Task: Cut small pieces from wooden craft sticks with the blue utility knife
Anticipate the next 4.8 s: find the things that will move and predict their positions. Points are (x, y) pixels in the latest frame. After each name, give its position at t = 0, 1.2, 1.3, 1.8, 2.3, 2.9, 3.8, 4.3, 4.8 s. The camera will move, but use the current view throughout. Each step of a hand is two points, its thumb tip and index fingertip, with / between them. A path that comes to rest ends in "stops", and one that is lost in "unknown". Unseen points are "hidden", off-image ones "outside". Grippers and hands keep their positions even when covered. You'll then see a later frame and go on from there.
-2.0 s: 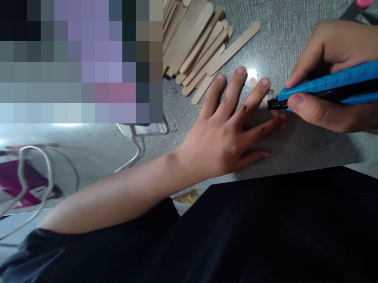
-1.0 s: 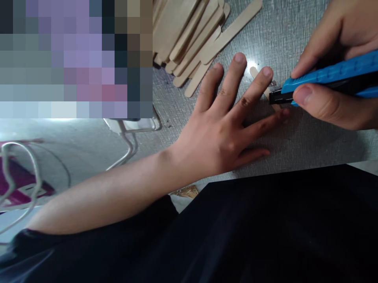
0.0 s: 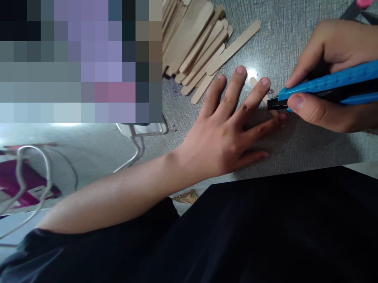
blue utility knife: (337, 86) (333, 86) (330, 86) (324, 88) (325, 87) (328, 87) (324, 87) (319, 87) (308, 88)
right hand: (281, 102)/(282, 91) (287, 108)/(281, 91) (284, 109)/(286, 102) (284, 99)/(278, 93) (287, 97)/(280, 86) (286, 107)/(283, 98) (286, 98)/(279, 91) (298, 77)/(282, 85) unknown

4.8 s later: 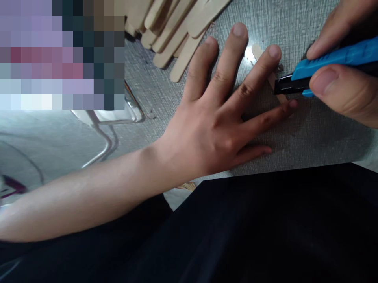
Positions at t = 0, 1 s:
blue utility knife: (348, 61) outside
left hand: (267, 153)/(298, 98) (260, 143)/(300, 99)

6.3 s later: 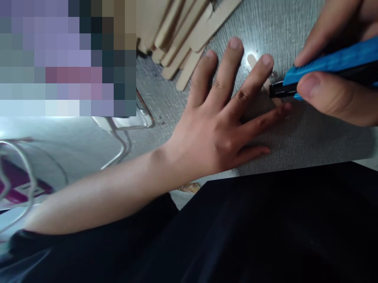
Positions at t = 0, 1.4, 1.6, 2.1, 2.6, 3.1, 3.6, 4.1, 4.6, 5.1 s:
blue utility knife: (343, 66) outside outside outside hidden outside outside outside outside outside
left hand: (266, 151)/(290, 102) (265, 145)/(290, 107) (265, 145)/(289, 108) (264, 144)/(289, 108) (264, 144)/(287, 108) (266, 142)/(285, 104) (266, 142)/(280, 101) (266, 141)/(282, 100) (264, 140)/(284, 100) (266, 140)/(285, 99)

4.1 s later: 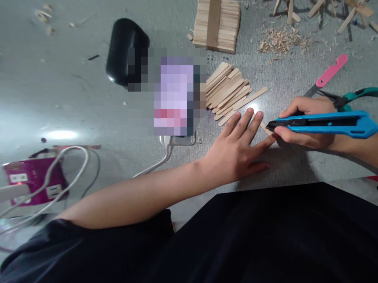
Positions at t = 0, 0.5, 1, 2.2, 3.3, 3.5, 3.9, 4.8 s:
blue utility knife: (324, 123) (322, 120) (324, 123) (325, 134) (325, 131) (325, 125) (329, 117) (328, 115)
left hand: (264, 165)/(275, 136) (263, 164)/(276, 136) (265, 163)/(277, 136) (264, 158)/(273, 139) (264, 156)/(272, 139) stops
right hand: (274, 133)/(285, 126) (276, 133)/(284, 123) (279, 130)/(282, 122) (283, 139)/(281, 136) (282, 134)/(282, 128) (282, 132)/(284, 128) (277, 124)/(285, 121) (282, 123)/(285, 120)

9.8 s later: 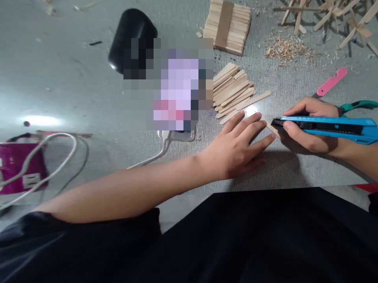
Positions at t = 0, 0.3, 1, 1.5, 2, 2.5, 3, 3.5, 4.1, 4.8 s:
blue utility knife: (328, 127) (328, 128) (329, 134) (329, 136) (328, 136) (329, 135) (328, 135) (327, 131) stops
right hand: (283, 125)/(287, 123) (283, 124)/(286, 123) (288, 129)/(290, 127) (286, 131)/(289, 127) (286, 131)/(292, 130) (285, 131)/(290, 131) (285, 131)/(292, 129) (284, 130)/(290, 126) stops

